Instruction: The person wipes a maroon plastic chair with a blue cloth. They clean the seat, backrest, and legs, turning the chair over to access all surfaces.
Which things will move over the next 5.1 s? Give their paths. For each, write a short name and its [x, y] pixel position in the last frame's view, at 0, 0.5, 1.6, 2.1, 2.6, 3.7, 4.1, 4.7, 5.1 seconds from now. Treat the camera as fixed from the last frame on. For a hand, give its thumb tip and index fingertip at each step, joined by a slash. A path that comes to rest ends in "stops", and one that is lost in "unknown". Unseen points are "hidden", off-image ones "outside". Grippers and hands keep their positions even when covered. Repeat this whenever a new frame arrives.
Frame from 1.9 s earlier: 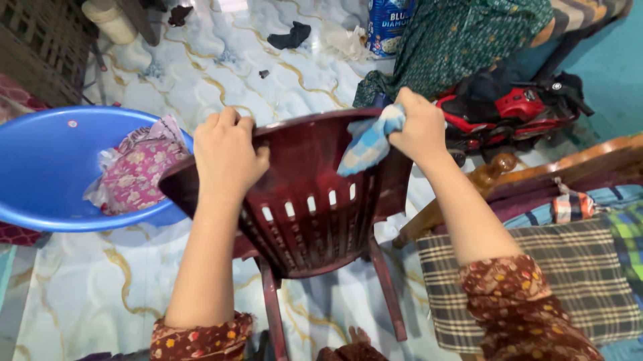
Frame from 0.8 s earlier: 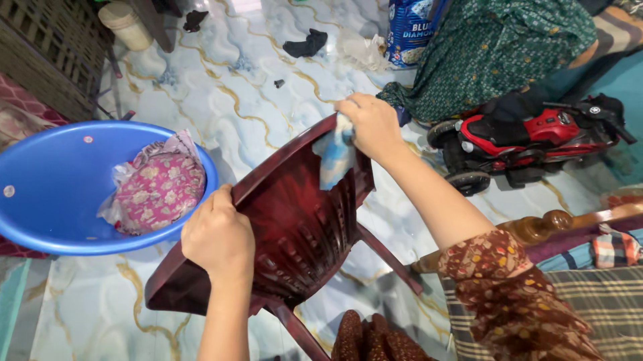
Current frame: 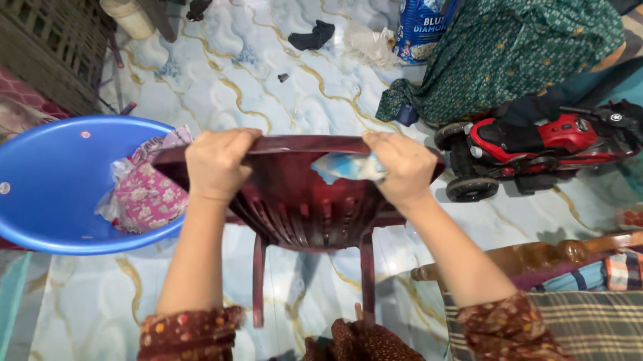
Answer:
maroon plastic chair: [306, 201] [295, 189] [276, 187] [267, 192] [241, 175] [247, 127] [251, 114] [201, 64] [157, 45]
blue and white cloth: [349, 166] [335, 162] [377, 134] [323, 158] [309, 145] [358, 91] [349, 67] outside outside
left hand: [244, 148]/[256, 134] [226, 138]/[239, 122] [300, 189]/[293, 171] [233, 210]/[236, 173] [217, 195]/[218, 159] [302, 124]/[289, 99] [316, 98]/[301, 72] [283, 57]/outside [221, 12]/outside
right hand: [368, 149]/[364, 134] [354, 140]/[352, 131] [368, 123]/[363, 112] [323, 135]/[319, 131] [307, 125]/[302, 119] [352, 96]/[356, 67] [323, 67]/[341, 63] [263, 2]/outside outside

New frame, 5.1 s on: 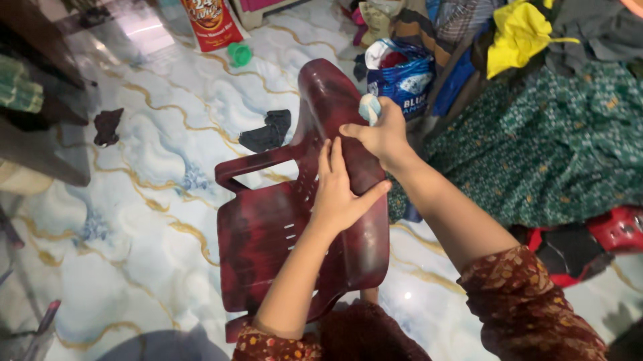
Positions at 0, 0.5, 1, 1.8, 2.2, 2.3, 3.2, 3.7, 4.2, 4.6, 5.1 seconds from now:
maroon plastic chair: [301, 211] [331, 194] [346, 175] [309, 156] [310, 144] [312, 138] [353, 163] [379, 181] [383, 190] [381, 186] [377, 186]
blue and white cloth: [370, 108] [338, 66] [352, 49] [308, 60] [337, 50] [358, 64] hidden hidden [399, 312] [424, 286] [457, 260]
left hand: [391, 186]/[333, 136] [368, 153]/[316, 118] [347, 139]/[316, 103] [301, 63]/[296, 28] [328, 65]/[315, 22] [335, 75]/[316, 25] [290, 152]/[276, 118] [257, 181]/[249, 166] [270, 179]/[265, 168] [288, 167]/[279, 154] [298, 166]/[285, 156]
right hand: [344, 129]/[364, 107] [324, 99]/[340, 60] [337, 80]/[348, 50] [303, 78]/[303, 43] [324, 69]/[334, 34] [337, 91]/[362, 50] [455, 171]/[484, 148] [507, 187]/[545, 172] [384, 304]/[406, 323] [394, 291]/[428, 302] [431, 267]/[467, 274]

